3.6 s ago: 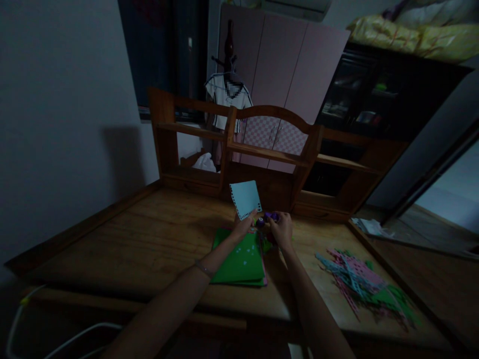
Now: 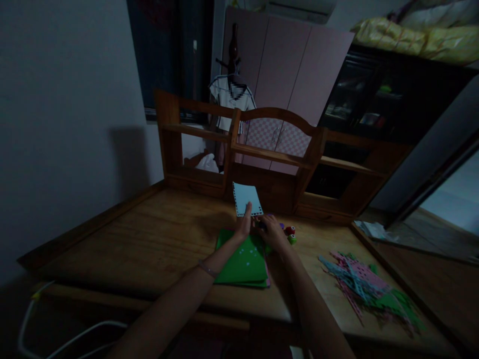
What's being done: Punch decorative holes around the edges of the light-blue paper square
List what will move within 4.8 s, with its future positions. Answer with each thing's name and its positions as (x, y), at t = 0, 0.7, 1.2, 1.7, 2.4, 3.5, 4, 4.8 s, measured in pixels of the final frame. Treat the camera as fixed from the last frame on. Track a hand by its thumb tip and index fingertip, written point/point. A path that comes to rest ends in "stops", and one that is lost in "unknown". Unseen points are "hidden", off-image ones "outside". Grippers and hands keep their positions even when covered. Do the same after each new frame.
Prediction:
green craft punch: hidden hidden (275, 210) (273, 210) (269, 214) (269, 214) (269, 214) (265, 216)
right hand: (259, 229)/(256, 221) (261, 228)/(258, 227) (277, 212)/(277, 208) (273, 213)/(273, 209) (269, 216)/(267, 212) stops

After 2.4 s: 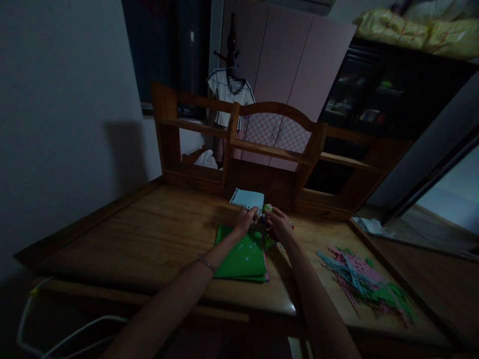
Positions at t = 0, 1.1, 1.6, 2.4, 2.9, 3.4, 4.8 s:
left hand: (257, 207)/(258, 217) (258, 207)/(259, 215) (258, 208)/(259, 217) (263, 209)/(265, 210) (263, 207)/(264, 204) unknown

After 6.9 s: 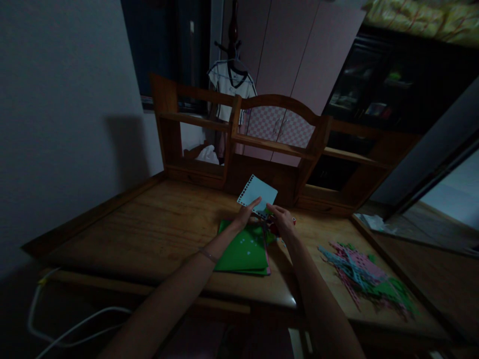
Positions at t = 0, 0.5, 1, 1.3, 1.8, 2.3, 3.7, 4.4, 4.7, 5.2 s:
light-blue paper square: (257, 194) (261, 195) (264, 198) (265, 198) (265, 198) (266, 199) (263, 197) (263, 197) (258, 193) (243, 190)
green craft punch: (267, 209) (267, 209) (269, 209) (270, 209) (269, 209) (270, 210) (285, 206) (284, 206) (279, 204) (266, 209)
left hand: (260, 198)/(262, 198) (264, 204)/(264, 200) (264, 206)/(264, 207) (265, 205)/(265, 208) (265, 206)/(265, 208) (265, 206)/(265, 209) (262, 204)/(263, 209) (262, 203)/(263, 208) (258, 201)/(260, 207) (247, 195)/(249, 207)
right hand: (270, 206)/(267, 210) (271, 206)/(268, 207) (274, 205)/(270, 207) (274, 205)/(270, 209) (273, 205)/(270, 210) (272, 206)/(269, 211) (293, 200)/(280, 204) (290, 198)/(280, 201) (285, 199)/(275, 200) (264, 213)/(263, 208)

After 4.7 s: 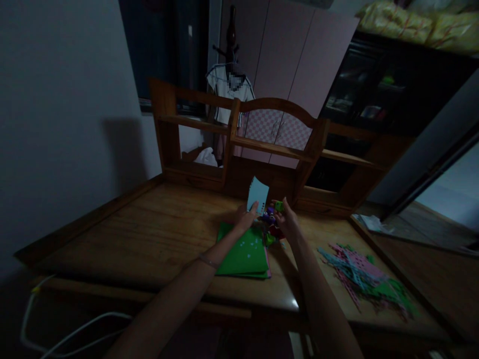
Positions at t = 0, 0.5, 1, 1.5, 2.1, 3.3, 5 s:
light-blue paper square: (257, 195) (242, 192) (243, 192) (244, 193) hidden (240, 193) (248, 195)
green craft punch: (279, 206) (266, 211) (265, 211) (263, 212) (256, 221) (257, 214) (257, 214)
left hand: (258, 203)/(259, 209) (246, 198)/(249, 209) stops
right hand: (285, 201)/(275, 202) (264, 216)/(263, 211) (265, 212)/(264, 209) (265, 213)/(264, 207) (255, 225)/(257, 221) (261, 217)/(259, 215) unknown

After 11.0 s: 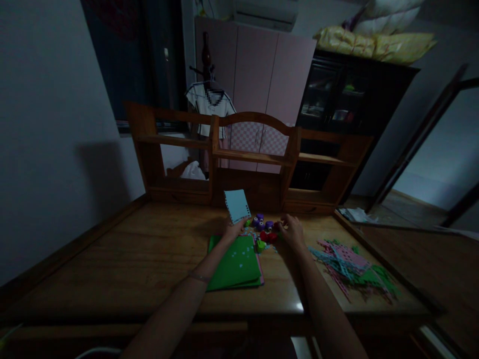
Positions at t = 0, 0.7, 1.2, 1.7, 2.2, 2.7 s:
right hand: (281, 223)/(282, 222) (282, 222)/(282, 225) (283, 223)/(282, 225) (281, 220)/(280, 221) (258, 228)/(253, 219) (255, 229)/(256, 222)

